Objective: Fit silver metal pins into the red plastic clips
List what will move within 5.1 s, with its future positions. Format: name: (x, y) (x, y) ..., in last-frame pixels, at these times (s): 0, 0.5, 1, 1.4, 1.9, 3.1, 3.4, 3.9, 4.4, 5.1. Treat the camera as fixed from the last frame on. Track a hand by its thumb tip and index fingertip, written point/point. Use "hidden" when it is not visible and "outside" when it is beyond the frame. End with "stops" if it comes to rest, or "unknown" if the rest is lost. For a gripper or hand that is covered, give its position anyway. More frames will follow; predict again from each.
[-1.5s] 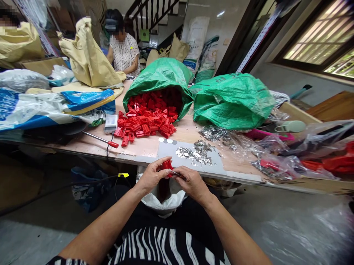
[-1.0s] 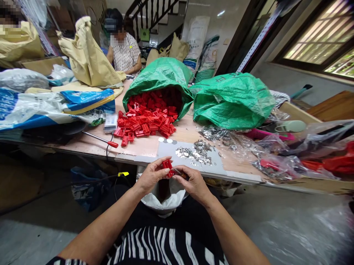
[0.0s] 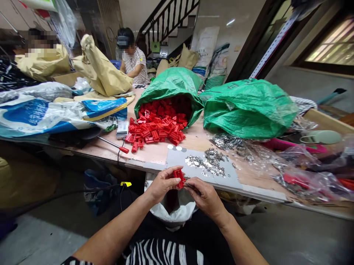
red plastic clip: (179, 178) (180, 177) (174, 168) (175, 169) (175, 169) (175, 173) (173, 175) (177, 186) (178, 192) (177, 192)
small thin metal pick tool: (190, 186) (189, 180) (187, 172) (183, 174) (183, 174) (182, 176) (185, 178) (188, 187) hidden hidden
left hand: (182, 179)/(183, 167) (183, 182)/(182, 168) (178, 175)/(178, 165) (179, 176)/(182, 166) (179, 175)/(182, 165) (177, 176)/(180, 169) (179, 181)/(177, 172) (175, 179)/(177, 180) (174, 183)/(180, 185) (172, 182)/(179, 186)
right hand: (186, 187)/(183, 187) (186, 182)/(184, 181) (185, 174)/(182, 171) (185, 176)/(182, 174) (185, 176)/(181, 175) (185, 178)/(181, 177) (189, 183)/(185, 180) (187, 191)/(180, 180) (190, 197)/(182, 185) (188, 199)/(181, 185)

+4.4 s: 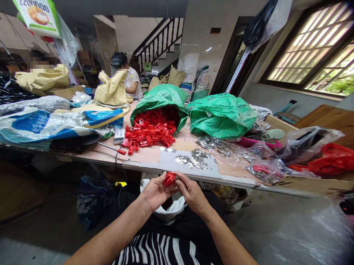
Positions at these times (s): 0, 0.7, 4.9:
left hand: (166, 173)/(170, 174) (164, 172)/(170, 174) (140, 128)/(133, 127)

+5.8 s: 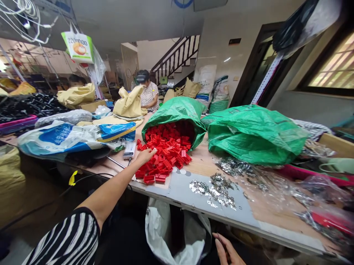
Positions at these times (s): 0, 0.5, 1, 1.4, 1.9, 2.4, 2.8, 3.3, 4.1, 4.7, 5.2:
red plastic clip: hidden hidden hidden (153, 189) (163, 229) (164, 225) (167, 221) (168, 222) (172, 241) (170, 245) (174, 255)
small thin metal pick tool: hidden hidden hidden hidden hidden hidden hidden hidden (188, 239) (195, 236) (191, 243)
left hand: (157, 151)/(154, 154) (152, 180)/(152, 173) (149, 182)/(152, 181) (153, 190)/(153, 189) (165, 227)/(165, 217) (163, 224)/(165, 210) (166, 223)/(169, 207) (166, 221)/(172, 208) (179, 251)/(178, 226) (178, 254)/(176, 233) (182, 264)/(184, 246)

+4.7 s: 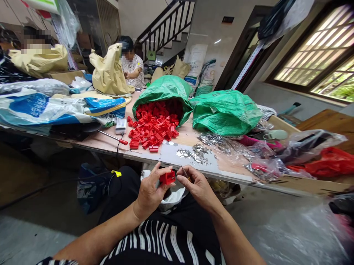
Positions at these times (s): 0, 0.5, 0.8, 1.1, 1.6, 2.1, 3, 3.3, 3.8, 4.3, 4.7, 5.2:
red plastic clip: (168, 178) (169, 186) (170, 189) (169, 186) (162, 177) (162, 176) (162, 170) (164, 165) (168, 161) (169, 162) (169, 161) (169, 156)
small thin metal pick tool: (184, 172) (180, 179) (181, 183) (179, 183) hidden hidden hidden (183, 162) (178, 164) (178, 167) (183, 164) (180, 162)
left hand: (173, 183)/(172, 171) (174, 190)/(176, 180) (175, 195)/(176, 183) (172, 192)/(171, 183) (166, 179)/(164, 174) (165, 177)/(163, 172) (164, 170)/(163, 164) (166, 164)/(164, 155) (170, 160)/(169, 151) (171, 162)/(171, 153) (172, 164)/(170, 155) (172, 161)/(175, 152)
right hand: (178, 176)/(179, 176) (174, 184)/(178, 182) (178, 189)/(179, 186) (177, 190)/(175, 186) (194, 159)/(192, 159) (191, 158)/(192, 158) (192, 157)/(189, 156) (178, 162)/(176, 162) (176, 164)/(174, 165) (175, 168)/(173, 169) (181, 166)/(177, 162) (180, 163)/(176, 161)

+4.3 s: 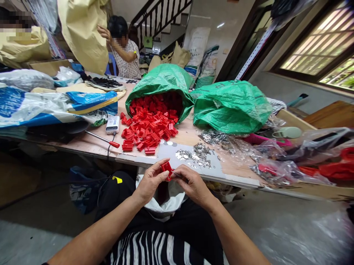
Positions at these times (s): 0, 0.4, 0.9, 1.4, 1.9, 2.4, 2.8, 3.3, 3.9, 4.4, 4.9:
red plastic clip: (166, 170) (166, 168) (167, 159) (167, 159) (167, 159) (167, 157) (167, 156) (168, 159) (165, 154) stops
small thin metal pick tool: (177, 176) (183, 171) (179, 166) (175, 165) (173, 165) (179, 164) (175, 159) (176, 158) (177, 159) (173, 161) (172, 161)
left hand: (169, 172)/(169, 158) (170, 172)/(168, 160) (171, 165)/(174, 155) (172, 165)/(174, 155) (172, 165)/(173, 158) (171, 163)/(169, 156) (171, 161)/(170, 153) (173, 163)/(171, 153) (168, 161)/(171, 154) stops
right hand: (174, 178)/(171, 178) (181, 174)/(176, 168) (179, 167)/(175, 165) (177, 166)/(173, 165) (176, 166)/(173, 166) (178, 165)/(176, 165) (174, 160)/(176, 161) (172, 161)/(177, 161) (177, 161)/(175, 160) (174, 163)/(171, 162) (174, 163)/(171, 163)

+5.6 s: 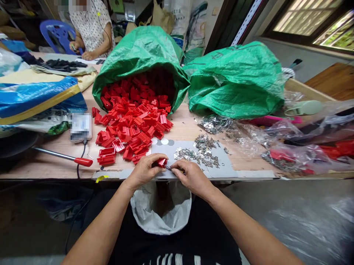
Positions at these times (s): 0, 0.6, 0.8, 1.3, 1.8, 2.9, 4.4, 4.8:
left hand: (165, 168)/(168, 160) (165, 169)/(168, 160) (165, 168)/(168, 160) (165, 167)/(163, 156) (160, 163)/(157, 153) (165, 170)/(169, 158) (162, 168)/(169, 159) (161, 166)/(165, 162)
right hand: (174, 170)/(171, 171) (173, 169)/(169, 170) (171, 170)/(168, 169) (177, 168)/(172, 167) (170, 165)/(167, 165) stops

